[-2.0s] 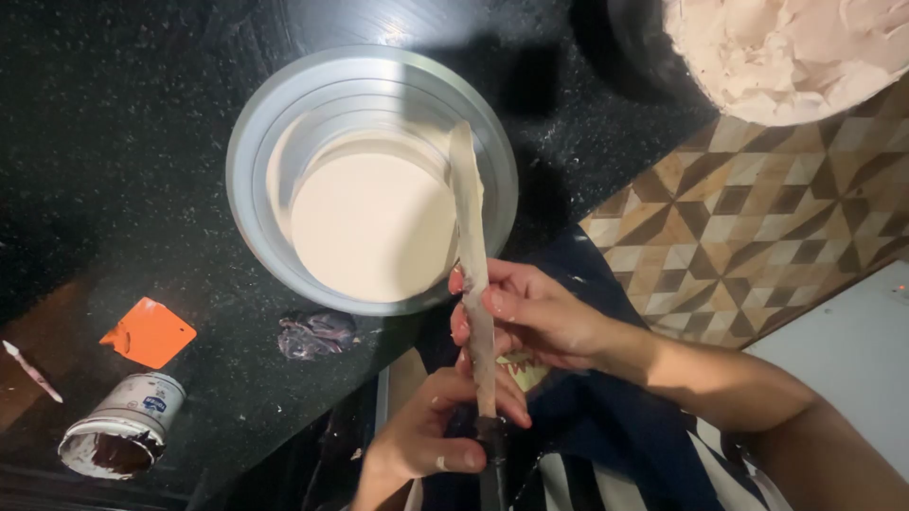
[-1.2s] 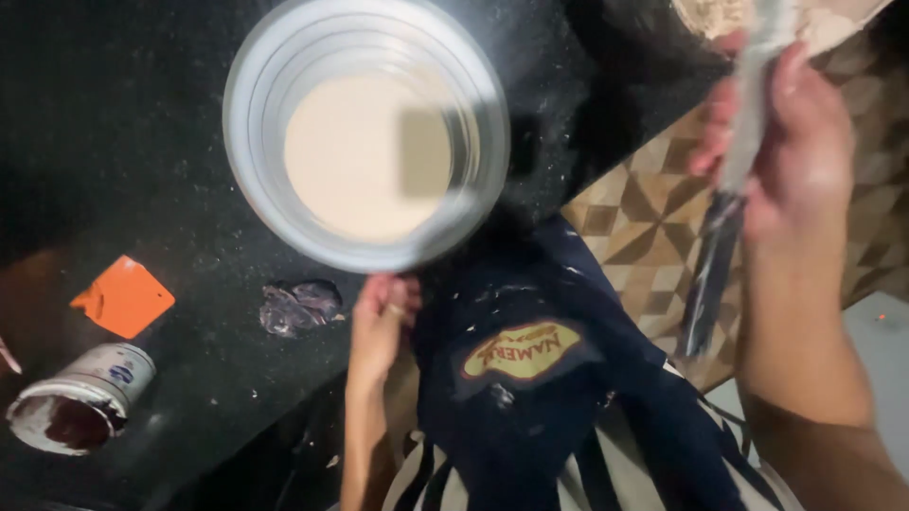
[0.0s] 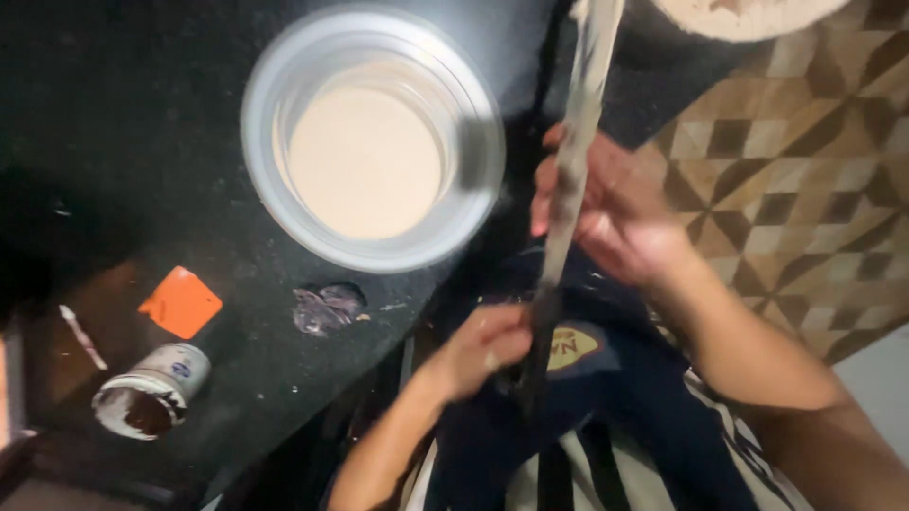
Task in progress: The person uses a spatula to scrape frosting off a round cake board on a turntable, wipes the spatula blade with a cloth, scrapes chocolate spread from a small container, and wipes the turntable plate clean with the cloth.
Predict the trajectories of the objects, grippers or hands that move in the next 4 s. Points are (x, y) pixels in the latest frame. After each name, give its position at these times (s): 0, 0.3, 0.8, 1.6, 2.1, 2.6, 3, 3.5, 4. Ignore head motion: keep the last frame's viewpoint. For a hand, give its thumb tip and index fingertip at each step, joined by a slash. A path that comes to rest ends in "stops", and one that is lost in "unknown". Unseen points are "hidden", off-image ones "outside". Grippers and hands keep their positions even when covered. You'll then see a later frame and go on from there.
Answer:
long metal spatula with black handle: (567, 206) (522, 314) (491, 325) (483, 325) (480, 327) (479, 331) (481, 323) (668, 71) (590, 173)
left hand: (528, 345)/(548, 334) (510, 456)/(527, 425) (485, 429)/(525, 419) (485, 421)/(515, 417) (477, 418)/(512, 416) (475, 419)/(509, 420) (476, 414)/(509, 408) (194, 166)/(183, 152) (501, 225)/(503, 197)
right hand: (598, 150)/(555, 139) (535, 268)/(492, 271) (497, 283)/(463, 295) (490, 282)/(459, 294) (488, 287)/(457, 298) (485, 293)/(456, 302) (491, 284)/(460, 292) (694, 6)/(648, 28) (583, 154)/(578, 123)

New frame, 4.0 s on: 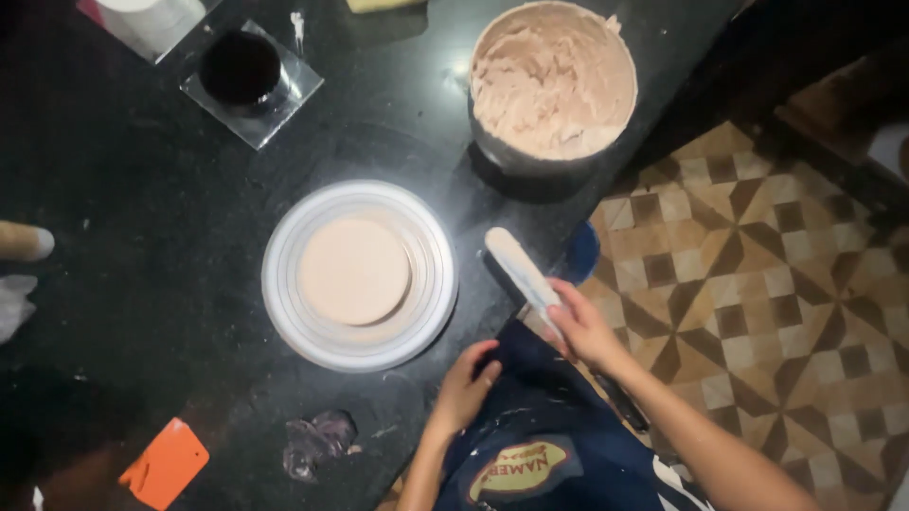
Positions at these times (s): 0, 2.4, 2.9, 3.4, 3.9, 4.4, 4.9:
long metal spatula with black handle: (560, 321) (377, 339) (422, 356) (475, 376) (578, 256) (595, 217) (532, 377)
round silver cake turntable: (361, 275) (361, 275) (361, 275) (361, 275) (361, 239) (429, 267) (429, 267)
round frosted cake: (354, 271) (354, 271) (354, 271) (354, 271) (357, 230) (432, 281) (432, 281)
small stained dark cloth: (318, 443) hidden hidden (265, 399) (410, 342) stops
right hand: (551, 306)/(544, 287) (430, 366)/(419, 347) unknown

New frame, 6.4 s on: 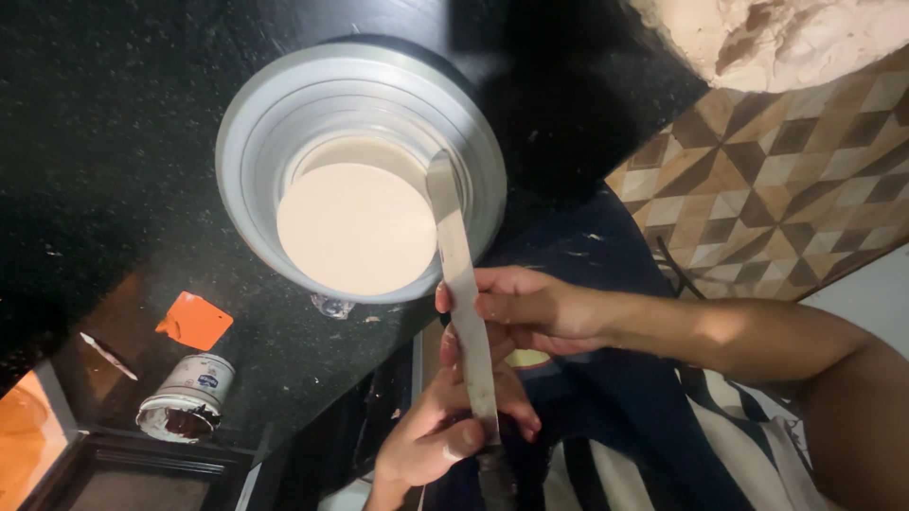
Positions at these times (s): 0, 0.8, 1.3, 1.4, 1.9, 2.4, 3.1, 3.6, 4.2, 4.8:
long metal spatula with black handle: (472, 338) (466, 340) (465, 344) (466, 344) (465, 340) (603, 209) (566, 119) (533, 134) outside outside
round silver cake turntable: (361, 172) (361, 172) (361, 172) (361, 172) (361, 172) (361, 172) (361, 172) (361, 172) (295, 48) (362, 20)
round frosted cake: (357, 226) (357, 226) (357, 226) (357, 226) (357, 226) (357, 226) (357, 226) (357, 226) (298, 23) (368, 132)
left hand: (474, 432)/(529, 422) (466, 432)/(517, 420) (467, 427)/(518, 423) (468, 428)/(519, 424) (464, 432)/(518, 418) (193, 271)/(235, 245) (469, 193)/(468, 166) (427, 202)/(431, 185) (291, 118)/(307, 103) (627, 145)/(642, 111)
right hand: (481, 300)/(444, 309) (477, 300)/(437, 309) (473, 305)/(437, 313) (472, 305)/(437, 313) (470, 304)/(437, 312) (669, 69)/(601, 110) (577, 128)/(573, 64) (538, 149)/(523, 86) outside outside

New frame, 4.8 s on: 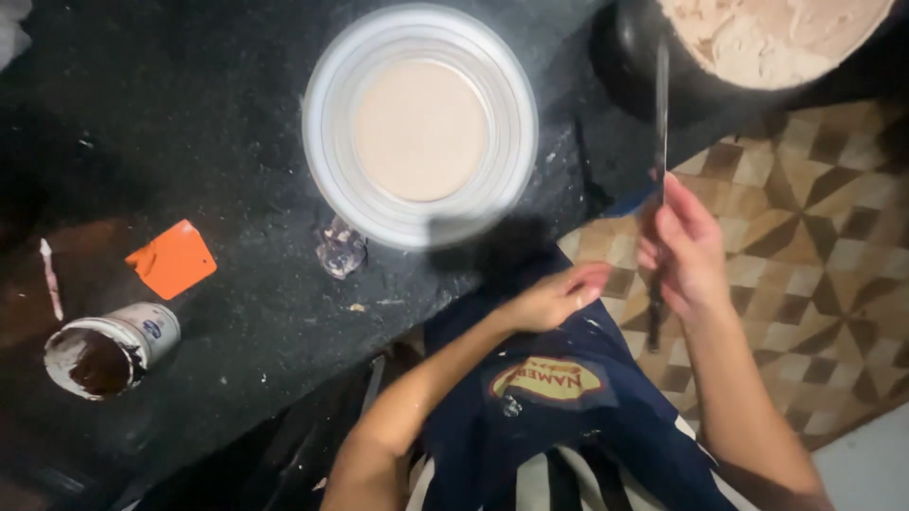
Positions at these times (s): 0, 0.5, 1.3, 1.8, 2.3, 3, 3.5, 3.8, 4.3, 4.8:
long metal spatula with black handle: (660, 185) (542, 310) (481, 338) (479, 339) (476, 338) stops
left hand: (593, 295)/(606, 275) (524, 410)/(535, 413) (461, 423)/(497, 438) (458, 414)/(495, 433) (457, 415)/(496, 434) (450, 415)/(494, 423) (448, 410)/(492, 418) stops
right hand: (662, 218)/(657, 182) (562, 257)/(525, 257) (494, 317)/(461, 327) (489, 318)/(457, 324) (485, 319)/(455, 324) (479, 313)/(449, 322) stops

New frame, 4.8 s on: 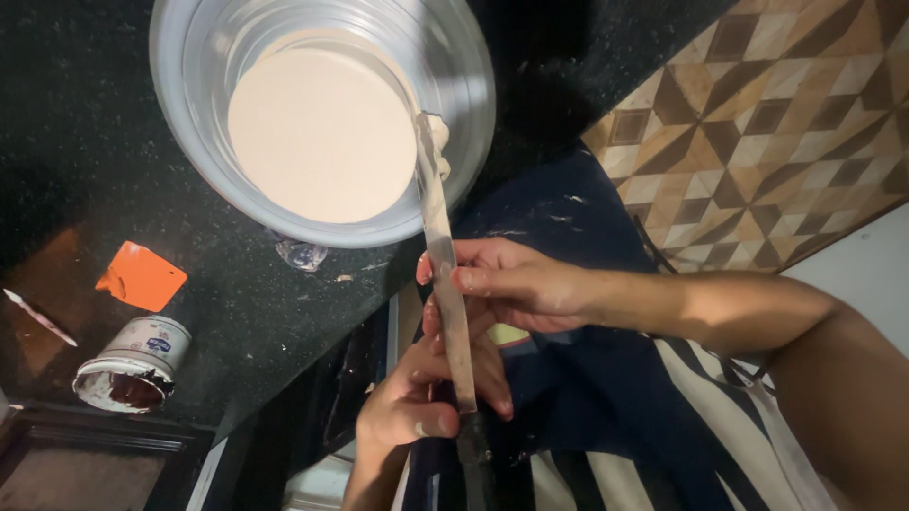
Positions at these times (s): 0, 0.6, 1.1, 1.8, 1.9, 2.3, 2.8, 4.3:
long metal spatula with black handle: (452, 307) (668, 161) (652, 67) (501, 80) (503, 81) outside (661, 1) (438, 104)
round silver cake turntable: (322, 88) (322, 88) (322, 88) (322, 88) (322, 88) outside outside outside
round frosted cake: (322, 135) (322, 135) (322, 135) (322, 135) (322, 135) outside outside outside
small stained dark cloth: (298, 251) (298, 251) (298, 251) (298, 251) (298, 251) (298, 251) (164, 128) (234, 202)
orange plastic scraper: (142, 277) (142, 277) (142, 277) (142, 277) (142, 277) (142, 277) (142, 277) (64, 398)
left hand: (441, 424)/(498, 403) (63, 175)/(111, 139) (502, 177)/(509, 147) (425, 169)/(423, 147) (425, 162)/(424, 140) (306, 87)/(303, 67) (260, 98)/(211, 65) (235, 262)/(216, 270)
right hand: (459, 274)/(424, 280) (766, 26)/(653, 42) (665, 92)/(662, 76) (514, 97)/(496, 30) (514, 101)/(495, 32) outside (645, 84)/(652, 9) (389, 146)/(364, 117)

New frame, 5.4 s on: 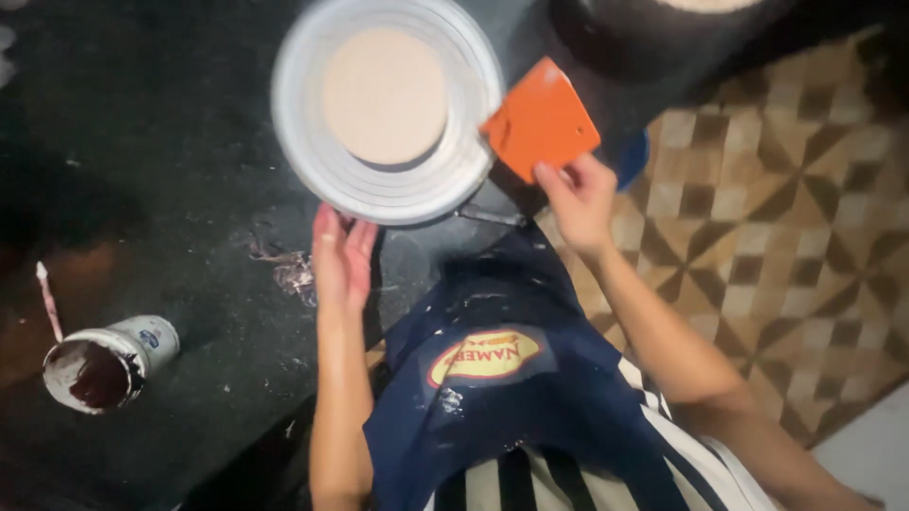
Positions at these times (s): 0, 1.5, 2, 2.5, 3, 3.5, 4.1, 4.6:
round silver cake turntable: (388, 102) (370, 161) stops
round frosted cake: (385, 95) (365, 159) stops
orange plastic scraper: (541, 122) (501, 157) (500, 162) (498, 163) (500, 167) (501, 169) stops
left hand: (336, 220)/(339, 203) (402, 251)/(398, 236) (406, 246)/(397, 235) (397, 244)/(390, 229) (413, 255)/(413, 246) (422, 265)/(423, 256) (424, 263)/(424, 247) (431, 266)/(433, 253)
right hand: (540, 171)/(540, 167) (496, 170)/(496, 158) (494, 174)/(496, 161) (493, 176)/(496, 162) (494, 182)/(499, 171) (495, 184)/(500, 164) (497, 190)/(503, 176) (496, 194)/(500, 174)

